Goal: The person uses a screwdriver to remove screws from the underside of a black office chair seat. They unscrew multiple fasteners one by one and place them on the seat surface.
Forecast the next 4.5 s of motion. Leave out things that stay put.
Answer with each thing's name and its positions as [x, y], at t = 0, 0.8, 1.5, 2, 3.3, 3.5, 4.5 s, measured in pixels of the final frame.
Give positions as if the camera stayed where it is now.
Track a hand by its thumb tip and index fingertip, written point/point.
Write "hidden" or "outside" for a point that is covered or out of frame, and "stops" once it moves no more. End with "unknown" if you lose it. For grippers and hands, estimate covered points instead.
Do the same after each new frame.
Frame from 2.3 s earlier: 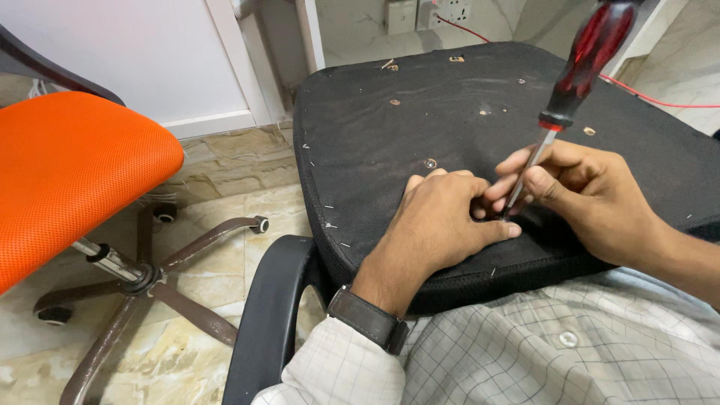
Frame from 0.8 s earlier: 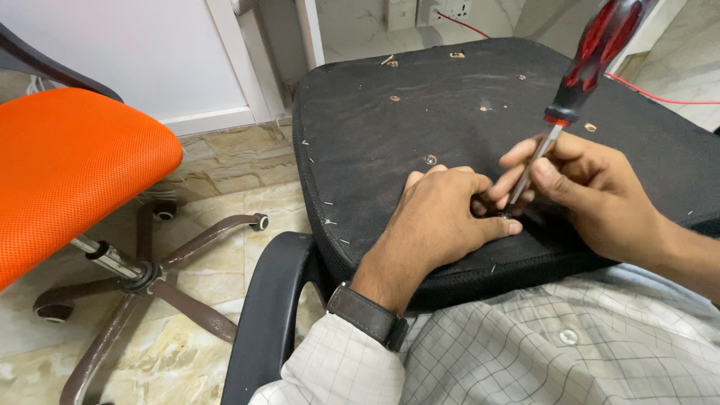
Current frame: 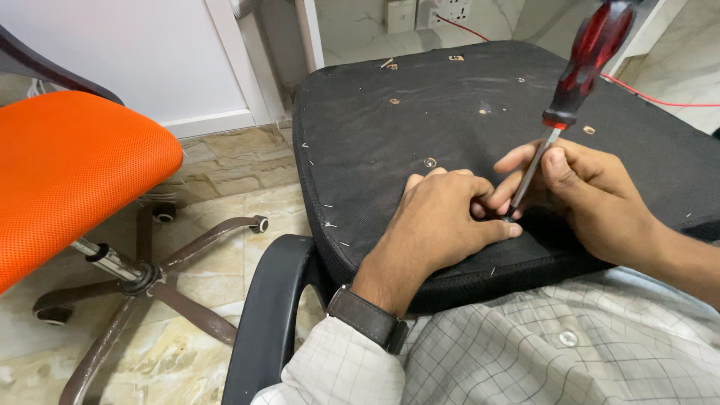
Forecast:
red and black screwdriver: [561, 111] [602, 119] [607, 122] [592, 118] [603, 118] [597, 123] [572, 115]
right hand: [554, 150]/[504, 167] [562, 154]/[539, 174] [572, 148]/[543, 175] [565, 150]/[537, 178] [568, 149]/[541, 173] [565, 152]/[537, 178] [529, 172]/[501, 171]

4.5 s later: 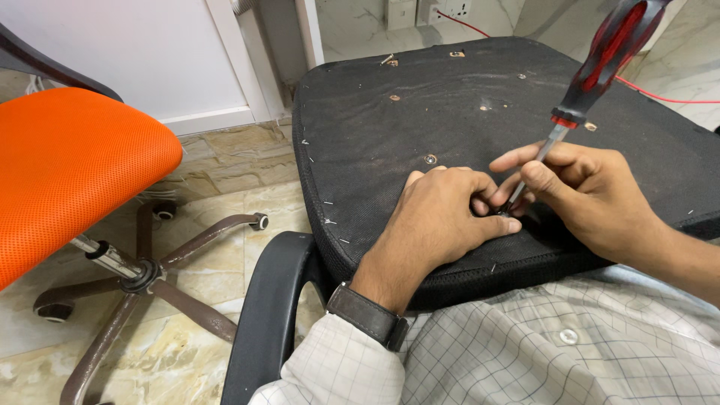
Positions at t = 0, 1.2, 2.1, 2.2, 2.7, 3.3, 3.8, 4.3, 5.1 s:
red and black screwdriver: [571, 110] [558, 108] [567, 116] [566, 112] [576, 118] [559, 117] [577, 114] [590, 125] [592, 122]
right hand: [529, 168]/[500, 168] [528, 172]/[521, 171] [533, 171]/[524, 167] [533, 176]/[520, 163] [530, 173]/[521, 168] [536, 168]/[529, 182] [541, 164]/[532, 170] [537, 182]/[530, 180] [550, 168]/[516, 167]

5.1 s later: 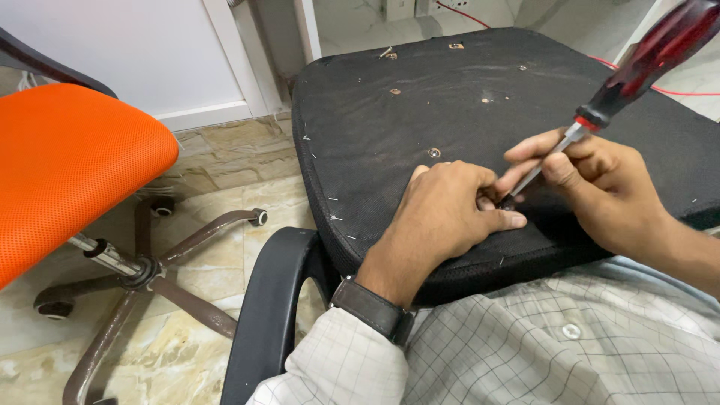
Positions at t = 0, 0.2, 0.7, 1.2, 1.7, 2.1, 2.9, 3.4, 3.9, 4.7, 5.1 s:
red and black screwdriver: [594, 113] [588, 105] [575, 101] [570, 104] [563, 103] [571, 104] [571, 107] [573, 109] [583, 110] [567, 100] [575, 104]
right hand: [551, 161]/[517, 161] [542, 162]/[527, 164] [537, 156]/[525, 167] [537, 162]/[524, 165] [534, 168]/[519, 169] [533, 172]/[524, 167] [537, 166]/[527, 166] [536, 168]/[530, 170] [530, 170]/[521, 177] [549, 157]/[517, 160] [540, 165]/[524, 162]

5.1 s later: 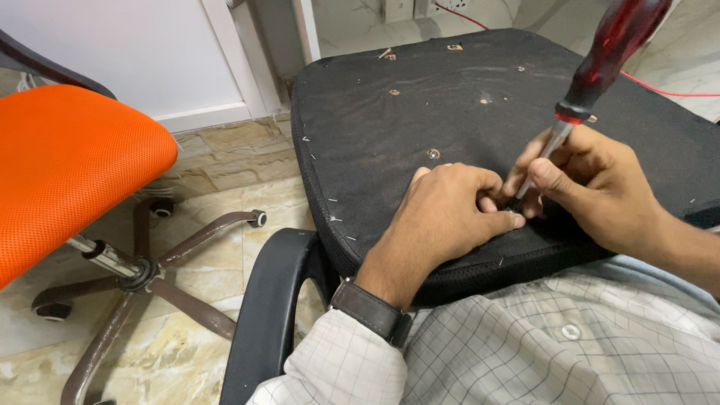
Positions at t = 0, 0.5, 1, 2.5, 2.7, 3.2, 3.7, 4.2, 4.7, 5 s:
right hand: [539, 167]/[524, 164] [540, 162]/[526, 161] [539, 160]/[525, 163] [544, 157]/[512, 169] [536, 160]/[516, 182] [527, 175]/[524, 176] [535, 165]/[523, 172] [540, 159]/[515, 168] [540, 164]/[515, 163] [539, 167]/[525, 172]

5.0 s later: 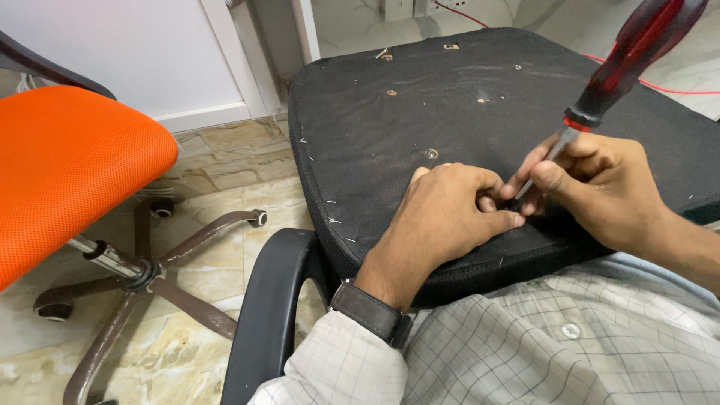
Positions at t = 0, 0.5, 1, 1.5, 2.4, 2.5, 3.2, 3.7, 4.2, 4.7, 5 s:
red and black screwdriver: [584, 113] [578, 109] [570, 110] [572, 112] [557, 111] [563, 111] [569, 105] [574, 108] [566, 105] stops
left hand: [518, 223]/[502, 207] [521, 223]/[503, 209] [520, 224]/[500, 203] [518, 226]/[494, 211] [518, 227]/[494, 215] [516, 229]/[496, 217] [521, 223]/[500, 206] [523, 225]/[500, 211] [521, 223]/[492, 213] [519, 226]/[492, 220] [520, 225]/[498, 217]
right hand: [540, 165]/[526, 171] [543, 160]/[527, 167] [539, 169]/[517, 169] [543, 162]/[508, 163] [542, 160]/[518, 164] [538, 164]/[521, 165] [545, 155]/[524, 155] [547, 160]/[523, 160] [543, 163]/[517, 162] [538, 164]/[509, 166] [534, 165]/[524, 172]

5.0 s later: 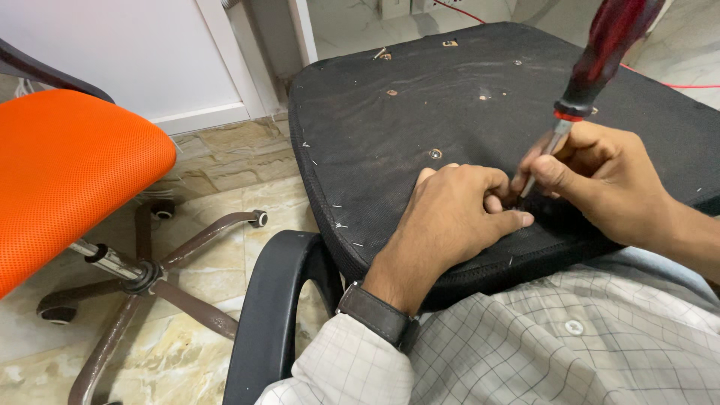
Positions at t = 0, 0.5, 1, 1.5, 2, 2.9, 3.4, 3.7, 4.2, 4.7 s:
right hand: [540, 162]/[530, 170] [541, 163]/[534, 165] [541, 154]/[518, 163] [543, 156]/[525, 167] [540, 162]/[531, 166] [541, 155]/[531, 164] [539, 162]/[534, 165] [551, 158]/[517, 154] [546, 162]/[531, 158] [539, 164]/[535, 165]

